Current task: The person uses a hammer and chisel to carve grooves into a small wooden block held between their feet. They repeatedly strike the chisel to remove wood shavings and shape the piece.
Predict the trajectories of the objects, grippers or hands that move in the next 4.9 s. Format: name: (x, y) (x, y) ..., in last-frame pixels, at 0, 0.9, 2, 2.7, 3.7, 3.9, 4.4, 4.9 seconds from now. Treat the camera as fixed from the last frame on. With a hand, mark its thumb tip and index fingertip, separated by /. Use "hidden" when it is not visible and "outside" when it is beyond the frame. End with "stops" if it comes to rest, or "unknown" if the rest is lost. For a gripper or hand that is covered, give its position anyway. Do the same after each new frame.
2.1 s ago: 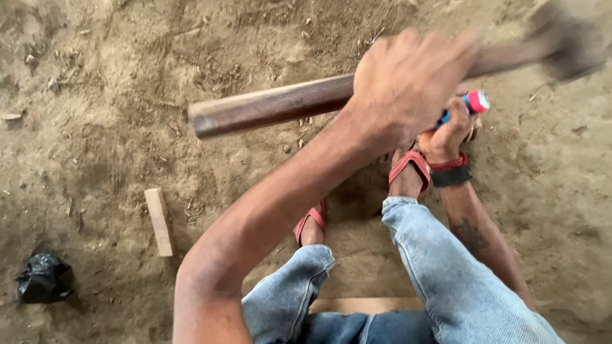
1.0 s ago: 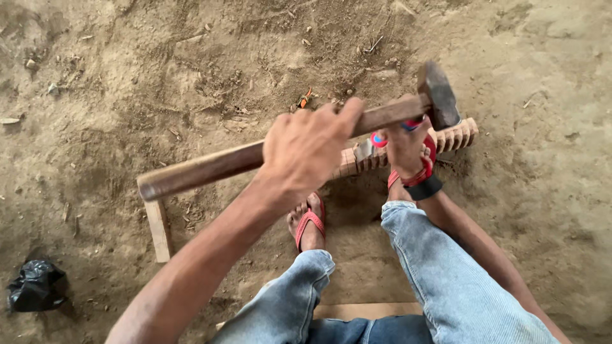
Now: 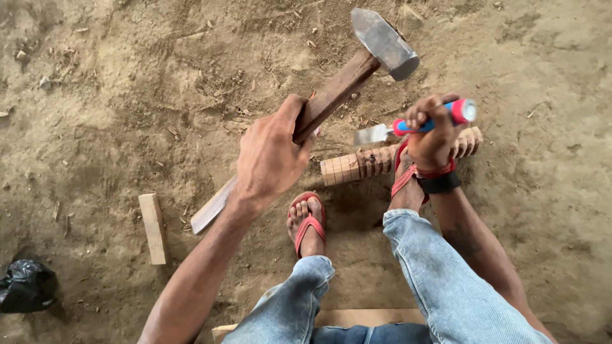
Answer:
steel hammer with wooden handle: (316, 112) (313, 118) (502, 96) (564, 96) (334, 123) (336, 123) (381, 121) (412, 139)
chisel with red and blue handle: (411, 124) (432, 151) (433, 160) hidden (422, 152) (417, 155) (411, 164) (419, 160)
left hand: (311, 134)/(304, 112) (309, 141)/(300, 120) (447, 121)/(503, 52) (558, 99)/(586, 76) (315, 147)/(310, 129) (320, 148)/(315, 128) (353, 135)/(351, 121) (410, 143)/(413, 129)
right hand: (431, 103)/(434, 105) (470, 128)/(462, 139) (463, 142)/(464, 151) (456, 136)/(451, 147) (449, 129)/(450, 135) (444, 134)/(445, 139) (425, 149)/(432, 153) (434, 141)/(430, 155)

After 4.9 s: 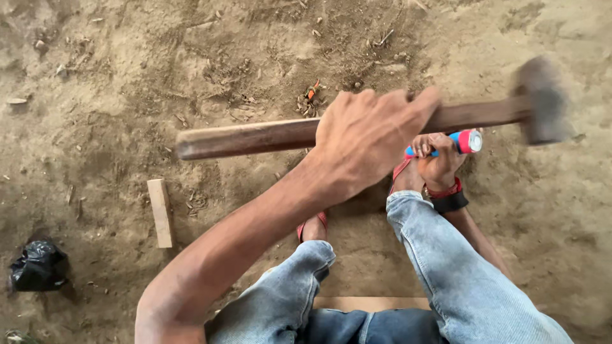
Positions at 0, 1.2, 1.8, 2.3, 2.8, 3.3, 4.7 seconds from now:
steel hammer with wooden handle: (411, 121) (377, 105) (371, 109) (372, 112) (469, 73) (413, 96) (356, 119)
chisel with red and blue handle: (421, 150) (427, 141) (428, 140) (425, 118) (439, 131) (479, 119) (412, 125)
left hand: (409, 125)/(412, 111) (358, 115)/(367, 94) (356, 116)/(358, 103) (361, 124)/(362, 101) (452, 83)/(452, 71) (461, 110)/(460, 99) (391, 118)/(392, 100)
right hand: (436, 131)/(432, 145) (464, 120)/(457, 134) (465, 115)/(460, 128) (475, 71)/(451, 86) (472, 92)/(472, 105) (483, 96)/(460, 70) (407, 110)/(410, 98)

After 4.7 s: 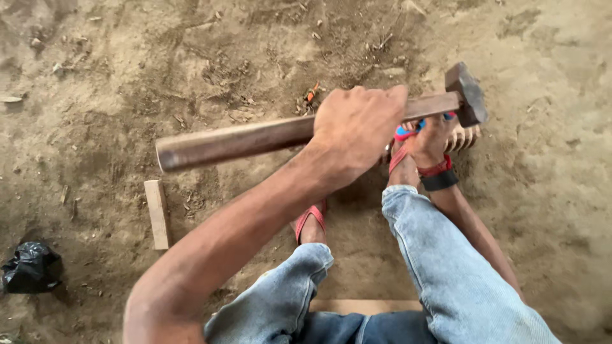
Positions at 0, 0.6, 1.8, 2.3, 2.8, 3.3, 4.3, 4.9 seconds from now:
steel hammer with wooden handle: (354, 122) (289, 166) (286, 198) (275, 177) (273, 200) (275, 224) (271, 243) (252, 224)
chisel with red and blue handle: (409, 129) (411, 110) (406, 113) (410, 113) (388, 124) (393, 124) (339, 68) (276, 122)
grooved wooden block: (402, 150) (402, 150) (372, 149) (369, 138) (365, 140) (364, 157) stops
left hand: (388, 121)/(390, 104) (288, 177)/(291, 155) (294, 210)/(280, 207) (272, 225)/(269, 220) (280, 226)/(271, 223) (281, 241)/(271, 237) (281, 256)/(268, 261) (272, 230)/(264, 234)
right hand: (404, 114)/(407, 101) (442, 73)/(432, 88) (365, 139)/(366, 123) (363, 146)/(357, 116) (367, 151)/(360, 128) (378, 147)/(364, 131) (314, 98)/(316, 66) (245, 133)/(251, 125)

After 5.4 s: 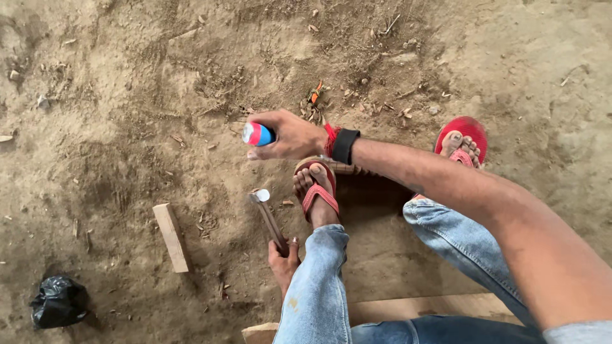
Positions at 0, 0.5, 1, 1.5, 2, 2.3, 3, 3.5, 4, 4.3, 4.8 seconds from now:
steel hammer with wooden handle: (276, 236) (273, 233) (248, 225) (173, 211) (221, 203) (104, 224) (217, 206) (172, 233) (82, 260) (253, 220) (181, 233)
chisel with red and blue handle: (277, 141) (276, 163) (263, 153) (262, 148) (267, 146) (273, 149) (284, 152) (284, 154) (292, 155) (306, 164) (333, 89)
left hand: (294, 240)/(286, 242) (292, 236)/(285, 238) (266, 225)/(260, 227) (210, 211)/(201, 210) (224, 216)/(210, 203) (184, 214)/(176, 219) (237, 219)/(229, 217) (208, 234)/(199, 232) (171, 248)/(165, 242) (252, 235)/(242, 237) (227, 232)/(217, 237)
right hand: (251, 157)/(252, 139) (261, 180)/(256, 168) (247, 171)/(247, 161) (250, 161)/(242, 144) (258, 160)/(249, 148) (261, 165)/(254, 148) (267, 169)/(263, 154) (267, 171)/(264, 156) (279, 171)/(277, 157) (293, 184)/(280, 163) (292, 90)/(303, 81)

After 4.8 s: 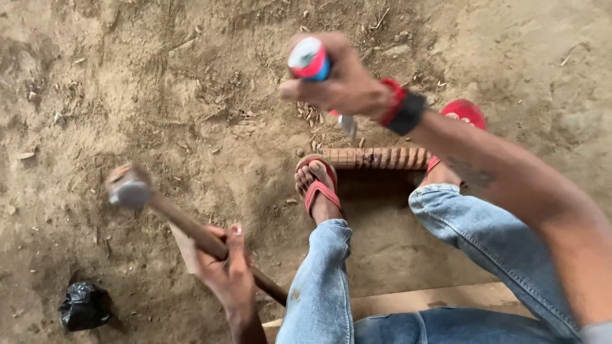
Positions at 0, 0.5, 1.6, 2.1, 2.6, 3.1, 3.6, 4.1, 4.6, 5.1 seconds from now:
steel hammer with wooden handle: (191, 232) (249, 229) (232, 200) (195, 198) (175, 198) (225, 188) (251, 190) (235, 186) (265, 193) (281, 209)
chisel with red and blue handle: (325, 86) (282, 124) (266, 143) (271, 143) (278, 141) (298, 138) (306, 140) (310, 139) (346, 127) (411, 120)
left hand: (234, 230)/(225, 235) (278, 230)/(266, 235) (244, 204)/(234, 203) (224, 206)/(210, 203) (215, 202)/(203, 203) (237, 198)/(228, 195) (252, 205)/(245, 199) (248, 198)/(237, 198) (274, 204)/(261, 201) (292, 217)/(280, 213)
right hand: (286, 90)/(296, 80) (252, 135)/(259, 123) (257, 156)/(248, 144) (256, 157)/(252, 143) (258, 156)/(260, 143) (276, 152)/(272, 131) (285, 157)/(278, 140) (287, 156)/(300, 145) (319, 156)/(337, 145) (381, 170)/(376, 150)

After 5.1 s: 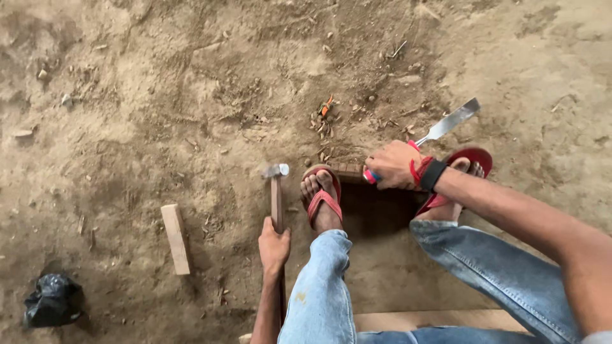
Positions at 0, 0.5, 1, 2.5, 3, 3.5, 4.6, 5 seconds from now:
steel hammer with wooden handle: (277, 218) (279, 217) (279, 218) (234, 207) (217, 201) (195, 212) (241, 196) (273, 203)
chisel with red and blue handle: (413, 146) (419, 143) (314, 136) (296, 157) (303, 156) (315, 157) (314, 150) (323, 156)
left hand: (288, 227)/(275, 222) (288, 228)/(275, 226) (287, 231)/(274, 227) (248, 218)/(240, 216) (245, 212)/(235, 215) (241, 212)/(235, 218) (257, 209)/(245, 207) (280, 213)/(264, 213)
right hand: (381, 190)/(377, 170) (383, 185)/(380, 164) (271, 136)/(283, 130) (272, 173)/(278, 159) (280, 174)/(287, 161) (289, 172)/(301, 162) (288, 163)/(305, 154) (301, 173)/(299, 145)

